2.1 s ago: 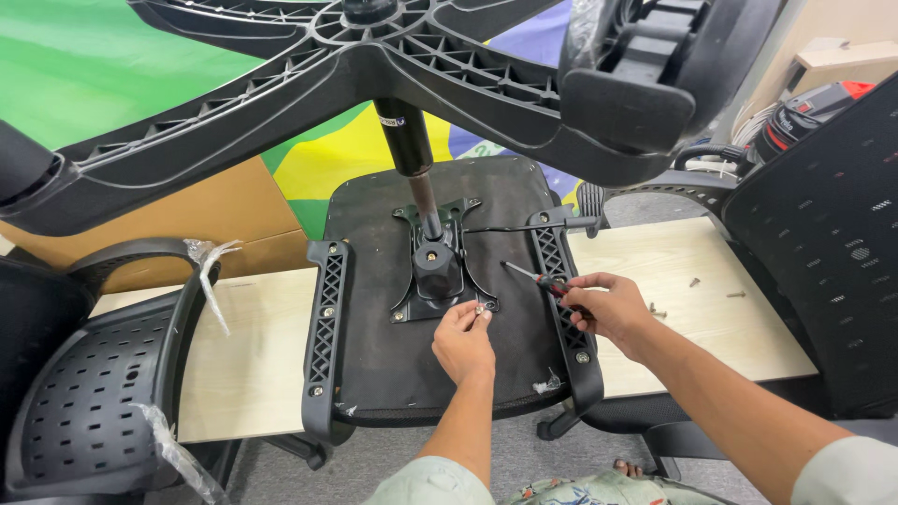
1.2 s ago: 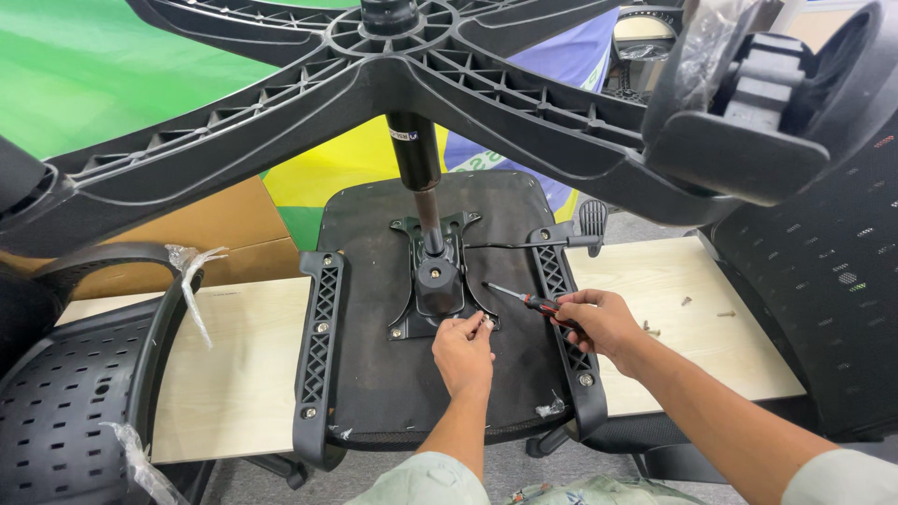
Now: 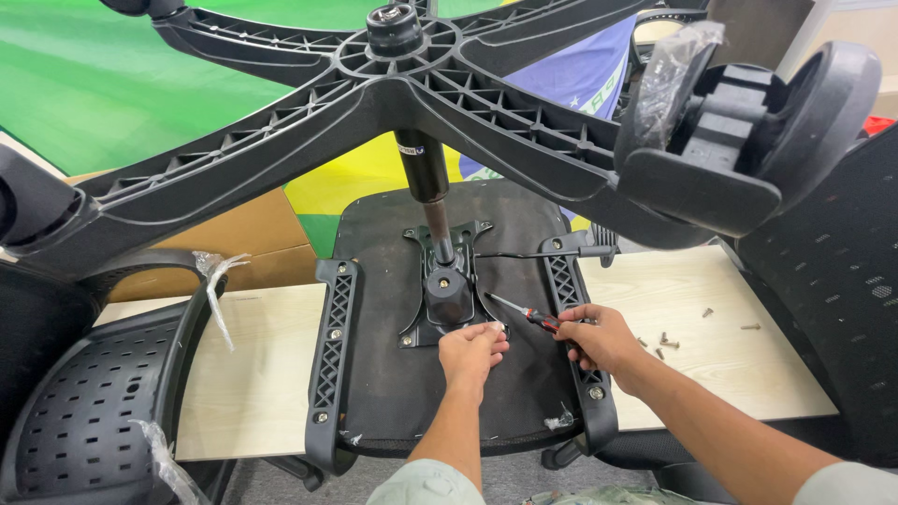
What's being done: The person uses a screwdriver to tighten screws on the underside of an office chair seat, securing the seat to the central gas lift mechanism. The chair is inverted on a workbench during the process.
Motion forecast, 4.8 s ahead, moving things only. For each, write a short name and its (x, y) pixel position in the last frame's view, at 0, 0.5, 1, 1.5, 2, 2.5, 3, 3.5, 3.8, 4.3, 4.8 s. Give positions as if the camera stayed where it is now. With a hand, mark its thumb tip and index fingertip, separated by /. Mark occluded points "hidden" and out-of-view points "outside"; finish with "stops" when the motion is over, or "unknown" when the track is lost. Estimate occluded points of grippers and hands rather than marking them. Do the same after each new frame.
red and black screwdriver: (537, 317) (539, 314) (537, 283) (529, 282) (539, 275) (542, 280) (542, 286) (540, 286) (530, 286) stops
left hand: (496, 325)/(498, 326) (496, 328)/(494, 331) (489, 324)/(491, 323) (503, 329)/(489, 322) (488, 328)/(480, 320) (483, 326)/(480, 316) (488, 326)/(485, 320) (494, 329)/(491, 323) (498, 329)/(492, 325) (494, 328)/(478, 328) (496, 328)/(482, 329)
right hand: (559, 334)/(560, 324) (563, 323)/(560, 318) (545, 276)/(549, 264) (546, 274)/(546, 259) (558, 263)/(563, 253) (558, 270)/(564, 260) (555, 278)/(561, 268) (552, 279)/(559, 268) (543, 282)/(551, 265) (542, 281)/(544, 260) (537, 279)/(537, 255)

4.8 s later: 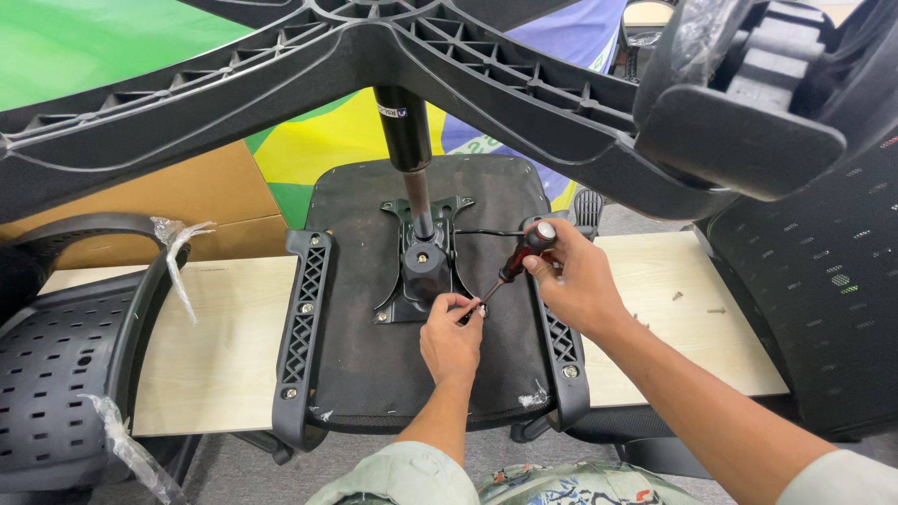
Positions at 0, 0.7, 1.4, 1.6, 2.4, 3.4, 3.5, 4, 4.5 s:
red and black screwdriver: (512, 267) (481, 263) (491, 254) (497, 255) hidden (488, 259) (489, 258) (493, 258) (486, 261)
left hand: (480, 307)/(466, 308) (488, 316)/(476, 300) (464, 282)/(464, 301) (470, 213)/(475, 236) (545, 83)/(552, 97) (502, 326)/(482, 295) (501, 324)/(483, 298) (491, 309)/(481, 299) (494, 296)/(486, 292)
right hand: (525, 258)/(526, 233) (475, 256)/(469, 212) (489, 272)/(490, 201) (489, 268)/(495, 198) (480, 273)/(491, 212) (488, 271)/(489, 196) (487, 274)/(491, 198) (483, 277)/(502, 194) (478, 281)/(491, 205)

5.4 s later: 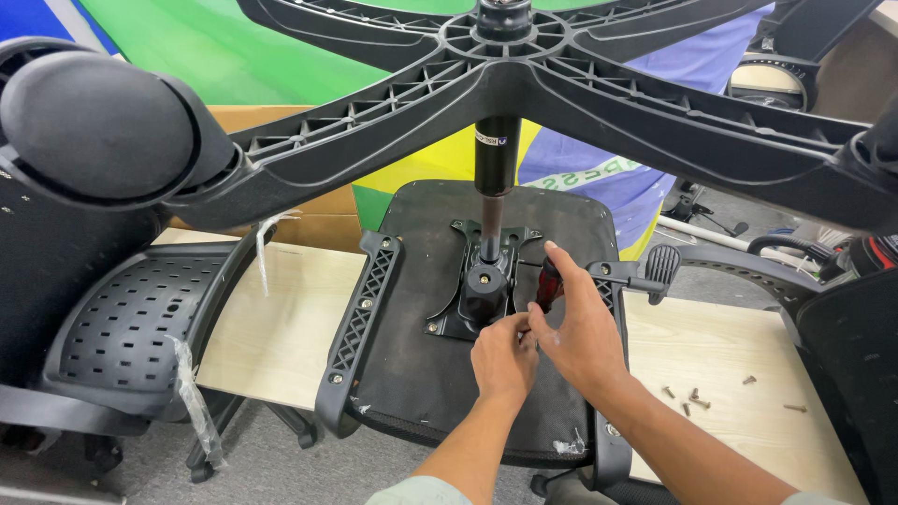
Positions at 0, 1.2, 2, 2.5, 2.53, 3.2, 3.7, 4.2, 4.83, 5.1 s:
left hand: (532, 331)/(533, 320) (538, 368)/(526, 327) (528, 360)/(524, 333) (526, 357)/(527, 331) (527, 357)/(527, 331) (528, 356)/(527, 333) (529, 353)/(529, 331) (528, 353)/(529, 330) (531, 357)/(528, 328) (533, 360)/(529, 330)
right hand: (533, 311)/(553, 244) (540, 311)/(547, 238) (534, 311)/(561, 240) (530, 314)/(572, 243) (531, 313)/(574, 242) (535, 297)/(586, 234) (546, 302)/(597, 232) (546, 306)/(586, 230) (547, 310)/(575, 237) (544, 312)/(573, 240)

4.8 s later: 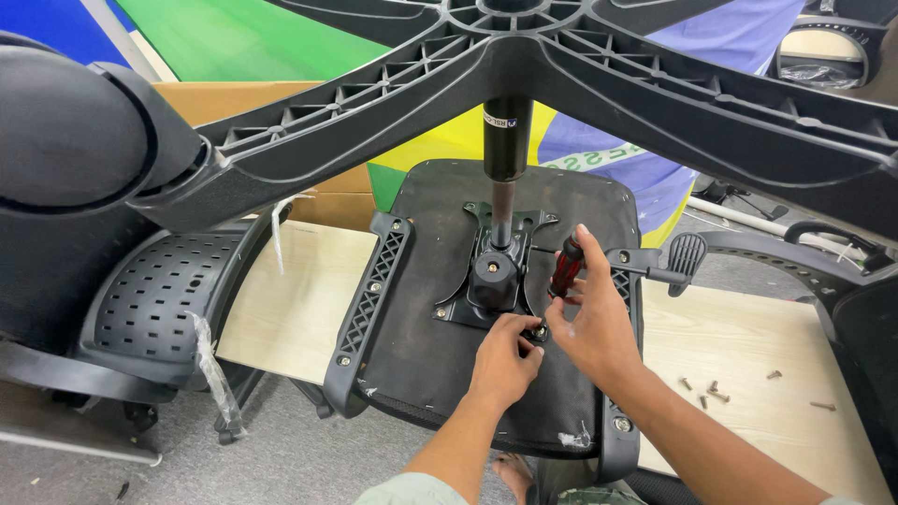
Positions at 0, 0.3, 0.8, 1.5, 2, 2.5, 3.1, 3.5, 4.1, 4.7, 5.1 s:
right hand: (555, 305)/(587, 230) (551, 307)/(585, 233) (545, 314)/(569, 247) (545, 314)/(566, 246) (551, 319)/(560, 251) (550, 309)/(562, 240) (552, 307)/(568, 238) (548, 310)/(564, 240) (542, 310)/(560, 234) stops

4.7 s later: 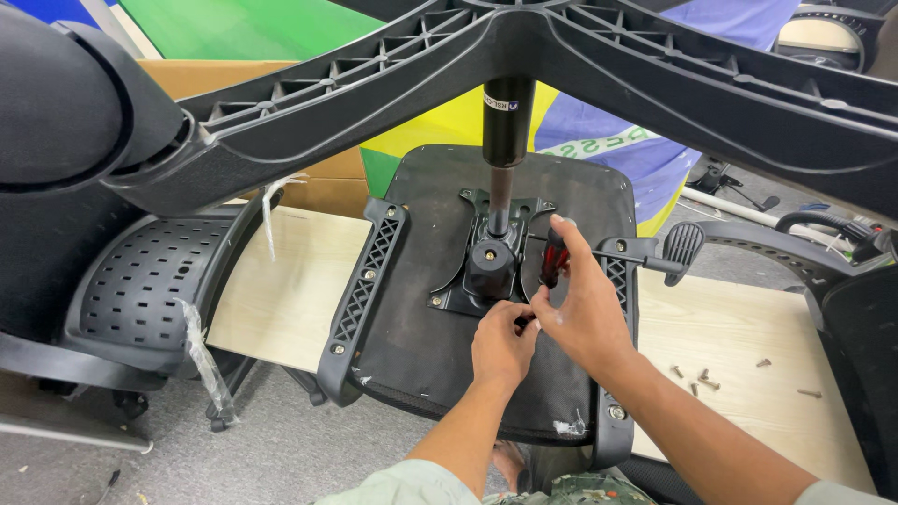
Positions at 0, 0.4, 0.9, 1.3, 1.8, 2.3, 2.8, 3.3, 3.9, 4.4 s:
right hand: (542, 294)/(560, 218) (540, 293)/(554, 219) (538, 291)/(557, 219) (544, 288)/(567, 214) (539, 289)/(556, 212) (546, 291)/(571, 222) (541, 304)/(552, 242) (545, 298)/(543, 228) (540, 291)/(552, 222) (546, 298)/(548, 230)

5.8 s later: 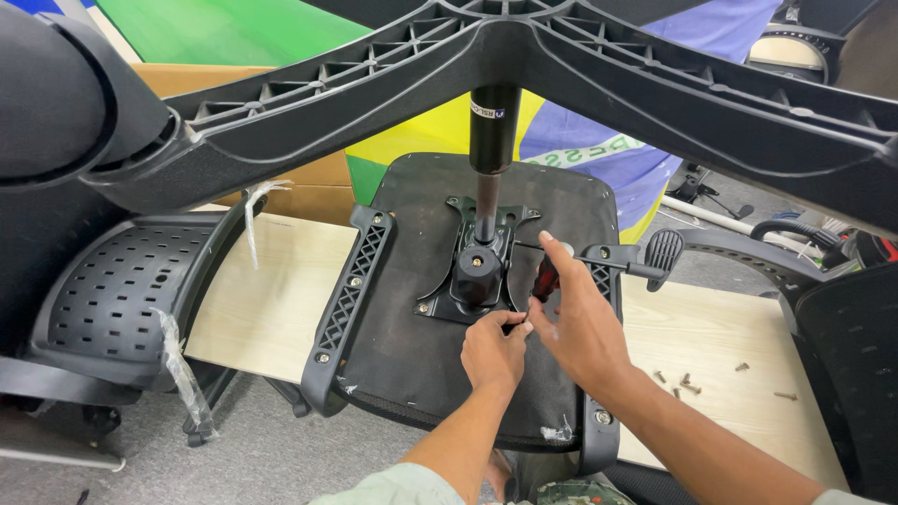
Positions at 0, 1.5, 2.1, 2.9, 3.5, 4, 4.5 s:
left hand: (530, 323)/(521, 318) (537, 309)/(531, 302) (528, 323)/(522, 315) stops
right hand: (531, 309)/(551, 237) (534, 299)/(553, 270) (532, 308)/(532, 279) (535, 297)/(540, 266) (531, 290)/(548, 267) (530, 296)/(533, 269) (524, 294)/(538, 284)

